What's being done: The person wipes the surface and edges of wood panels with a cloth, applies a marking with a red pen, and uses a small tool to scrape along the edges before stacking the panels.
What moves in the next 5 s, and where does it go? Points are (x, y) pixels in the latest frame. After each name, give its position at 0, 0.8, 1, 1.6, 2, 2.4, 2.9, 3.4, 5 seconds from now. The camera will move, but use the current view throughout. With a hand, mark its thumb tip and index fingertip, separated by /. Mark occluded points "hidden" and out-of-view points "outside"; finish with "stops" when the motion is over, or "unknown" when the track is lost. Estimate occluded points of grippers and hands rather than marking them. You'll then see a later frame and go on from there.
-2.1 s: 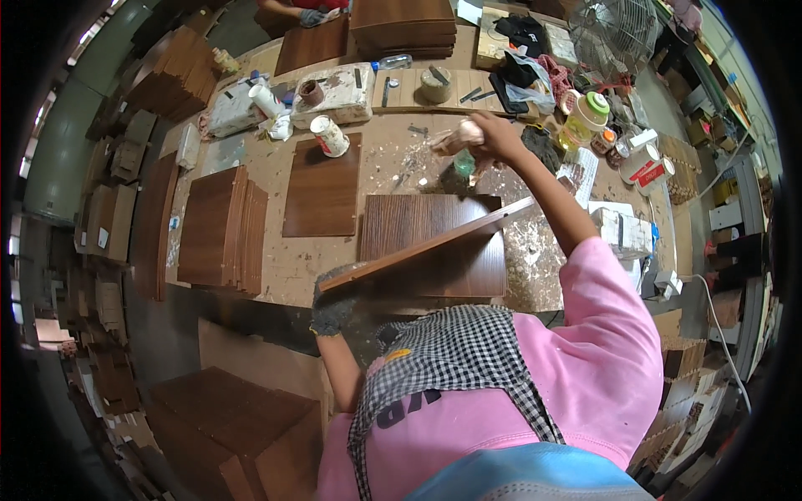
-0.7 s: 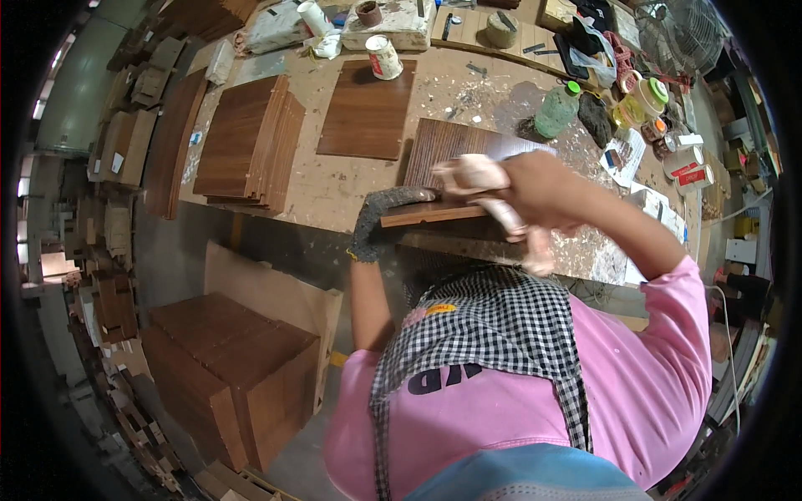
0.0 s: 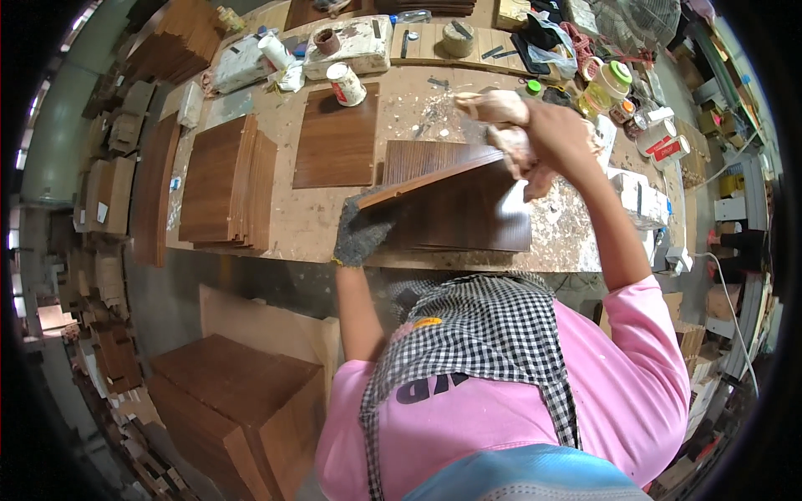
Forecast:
brown wood panel: (445, 200) (442, 194) (441, 220) (436, 200) (461, 220) (480, 176) (457, 189) (496, 170) (468, 188)
pale peach cloth: (508, 132) (496, 91) (425, 154) (489, 149) (426, 173) (383, 192) (528, 133) (412, 168) (608, 108)
green plastic bottle: (531, 93) (531, 93) (531, 93) (531, 93) (531, 93) (531, 93) (531, 93) (531, 93) (571, 110)
left hand: (400, 213)/(393, 197) (397, 208)/(388, 195) (385, 206)/(377, 199) (387, 212)/(393, 203) (379, 200)/(379, 183) (380, 200)/(369, 181) (412, 209)/(398, 194) (397, 207)/(385, 190) (390, 236)/(396, 222)
right hand: (517, 125)/(520, 122) (504, 124)/(514, 75) (419, 171)/(425, 157) (501, 138)/(501, 108) (445, 159)/(433, 137) (378, 207)/(368, 185) (545, 125)/(541, 103) (415, 178)/(394, 155) (600, 117)/(600, 108)

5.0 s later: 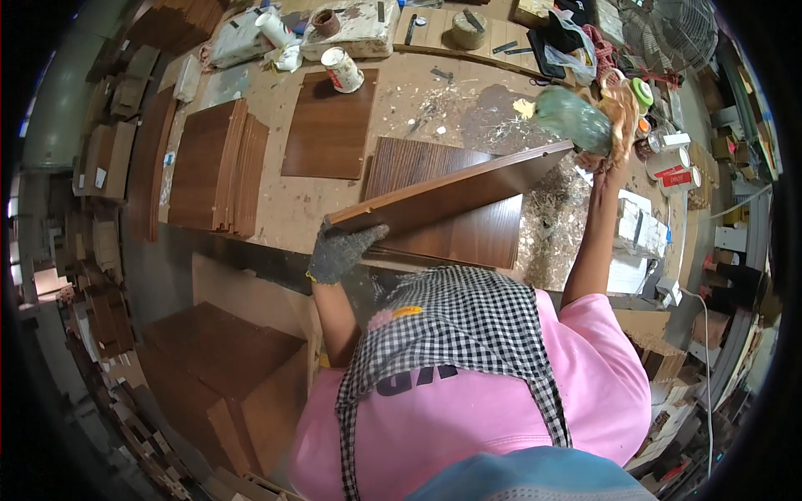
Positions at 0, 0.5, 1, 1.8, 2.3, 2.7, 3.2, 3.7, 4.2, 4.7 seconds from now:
brown wood panel: (451, 198) (447, 203) (419, 223) (496, 187) (453, 171) (421, 241) (403, 205) (271, 193) (193, 181) (199, 172)
pale peach cloth: (614, 123) (545, 96) (467, 183) (385, 208) (339, 227) (422, 198) (462, 203) (473, 204) (469, 207) (416, 227)
green plastic bottle: (574, 119) (527, 129) (543, 129) stops
left hand: (366, 242)/(374, 228) (370, 241)/(372, 228) (379, 232)/(379, 213) (384, 225)/(377, 203) (375, 218)/(382, 207) (365, 232)/(380, 225) (366, 223)/(391, 213) (240, 269)/(247, 243) (168, 229)/(173, 224) (359, 227)/(352, 215)
right hand: (604, 131)/(605, 121) (561, 106)/(570, 89) (509, 173)/(514, 134) (400, 202)/(410, 184) (348, 190)/(353, 187) (430, 192)/(427, 167) (473, 209)/(464, 185) (497, 212)/(493, 187) (497, 216)/(489, 190) (440, 245)/(426, 223)

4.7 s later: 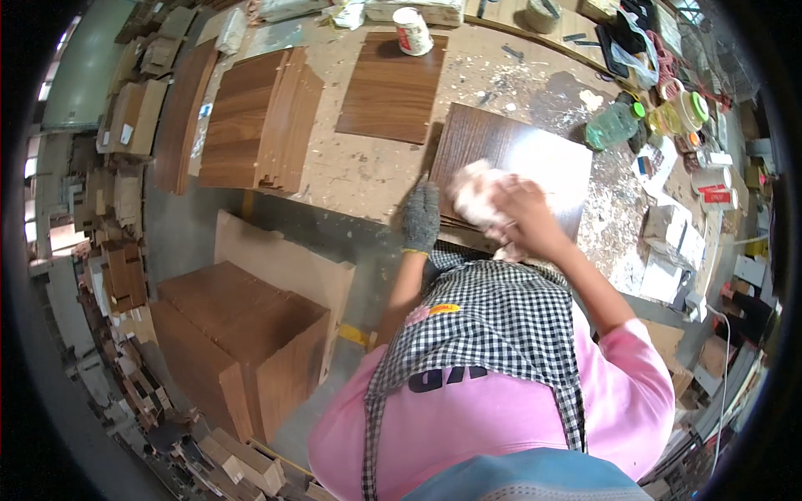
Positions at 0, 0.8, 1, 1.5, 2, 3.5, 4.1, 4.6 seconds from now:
pale peach cloth: (486, 200) (538, 135) (513, 187) (560, 203) (617, 211) stops
small blue and brown scraping block: (644, 167) (644, 167) (644, 167) (644, 167) (640, 166) (567, 264) (560, 254) (499, 248)
left hand: (423, 191)/(416, 178) (418, 188)/(419, 179) (414, 187)/(415, 179) (412, 186)/(411, 180) (419, 179)/(408, 169) (446, 148)/(425, 135) (453, 165)/(443, 137) (448, 162)/(440, 147)
right hand: (507, 224)/(498, 198) (521, 139)/(522, 115) (522, 190)/(513, 166) (571, 221)/(565, 205) (634, 182)/(640, 172) (573, 280)/(575, 258) (559, 272)/(568, 256) (512, 270)/(503, 253)

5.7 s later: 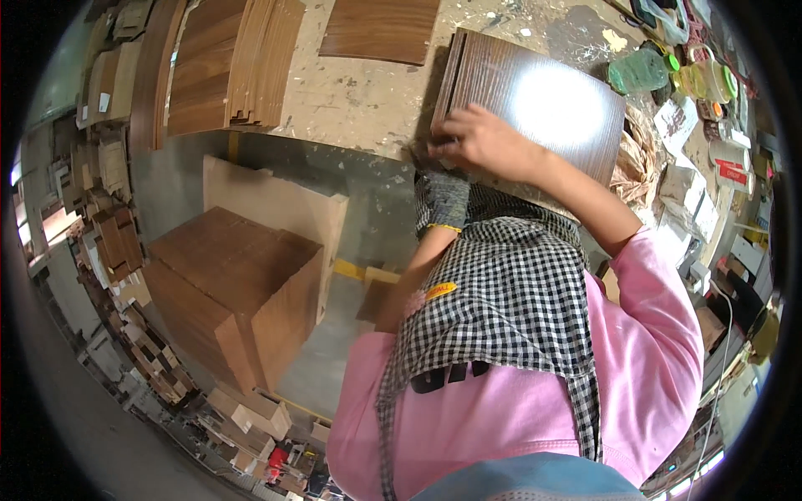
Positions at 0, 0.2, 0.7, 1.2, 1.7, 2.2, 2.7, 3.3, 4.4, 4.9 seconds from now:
brown wood panel: (533, 115) (537, 119) (538, 123) (548, 126) (541, 126) (541, 126) (541, 126) (541, 126) (541, 136) (536, 127)
pale peach cloth: (637, 160) (637, 160) (637, 160) (637, 160) (637, 160) (656, 167) (555, 96) (521, 68) (617, 112) (521, 162)
small blue and brown scraping block: hidden hidden (469, 30) (584, 72) (660, 121) hidden hidden hidden (660, 99) (660, 99)
left hand: (477, 158)/(413, 138) (477, 157)/(414, 145) (494, 106)/(431, 68) (490, 105)/(437, 66) (486, 104)/(429, 69) (481, 105)/(441, 71) (482, 99)/(463, 76) (485, 105)/(450, 78) (563, 101)/(559, 62) (464, 77)/(464, 46)
right hand: (456, 154)/(433, 149) (473, 90)/(453, 80) (478, 35)/(473, 23) (499, 43)/(493, 32) (654, 123)/(661, 115) (657, 176)/(662, 163) (555, 103)/(559, 77) (534, 87)/(528, 53) (635, 120)/(643, 111) (522, 192)/(513, 160)

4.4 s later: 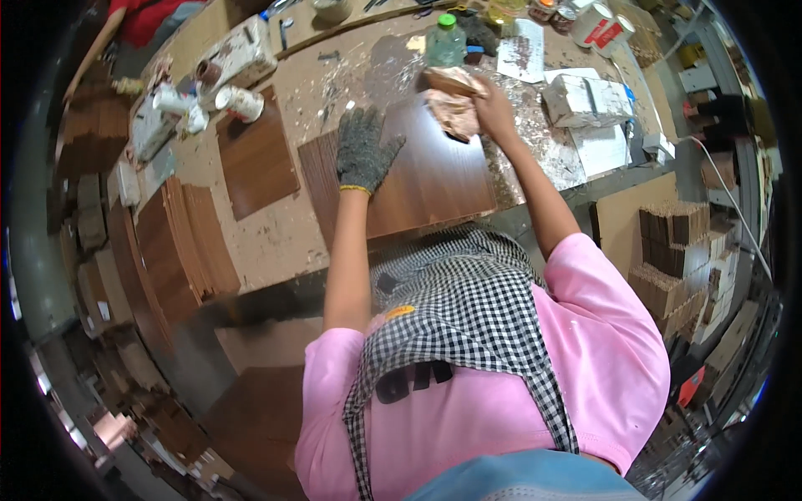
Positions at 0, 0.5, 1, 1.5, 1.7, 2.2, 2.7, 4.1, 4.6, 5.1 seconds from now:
brown wood panel: (414, 173) (408, 168) (408, 168) (408, 168) (410, 164) (382, 153) (366, 166) (397, 172) (396, 176) (378, 167)
pale peach cloth: (454, 103) (401, 208) (433, 214) (375, 213) (454, 143) (474, 88) (412, 72) (534, 131) (476, 138) (409, 117)
left hand: (399, 137)/(377, 111) (332, 173)/(316, 151) (339, 174)/(321, 148) (334, 181)/(312, 156) (341, 182)/(320, 159) (320, 177)/(308, 167) (318, 176)/(305, 165) (333, 235)/(332, 216) (332, 254)/(342, 244) (354, 240)/(363, 236)
right hand: (473, 94)/(476, 78) (419, 229)/(393, 211) (463, 233)/(433, 221) (410, 226)/(378, 208) (469, 139)/(479, 111) (490, 74)/(485, 65) (439, 78)/(419, 35) (543, 121)/(536, 88) (476, 119)/(474, 124) (401, 109)/(401, 85)

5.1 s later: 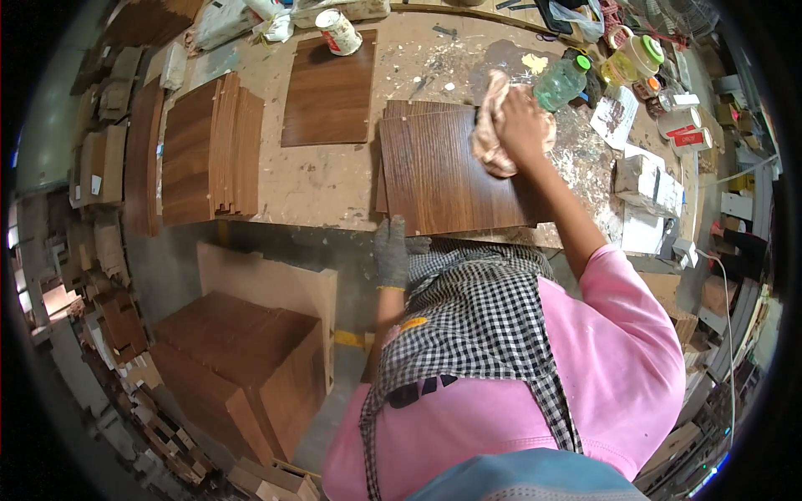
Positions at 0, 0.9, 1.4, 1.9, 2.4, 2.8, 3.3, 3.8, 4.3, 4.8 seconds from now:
pale peach cloth: (501, 125) (577, 64) (633, 93) (534, 41) (413, 181) (363, 180) (422, 120) (564, 145) (631, 176) (631, 176)
green plastic bottle: (563, 83) (560, 100) (596, 93) (505, 65) stops
small blue and brown scraping block: (579, 99) (579, 99) (579, 99) (579, 99) (579, 99) (579, 99) (579, 99) (579, 99) (573, 90) (576, 137)
left hand: (398, 219)/(404, 218) (379, 193)/(367, 183) (381, 172)/(370, 162) (384, 173)/(372, 164) (372, 176)/(375, 167) (388, 184)/(383, 177) (379, 178)/(374, 167) (362, 183)/(361, 172) (371, 184)/(365, 173) (391, 150)/(375, 135)
right hand: (495, 113)/(503, 91) (567, 60)/(575, 46) (626, 96)/(624, 78) (543, 42)/(552, 31) (436, 184)/(426, 144) (404, 188)/(385, 155) (433, 125)/(432, 97) (550, 152)/(552, 133) (572, 90)/(578, 85) (586, 138)/(573, 133)

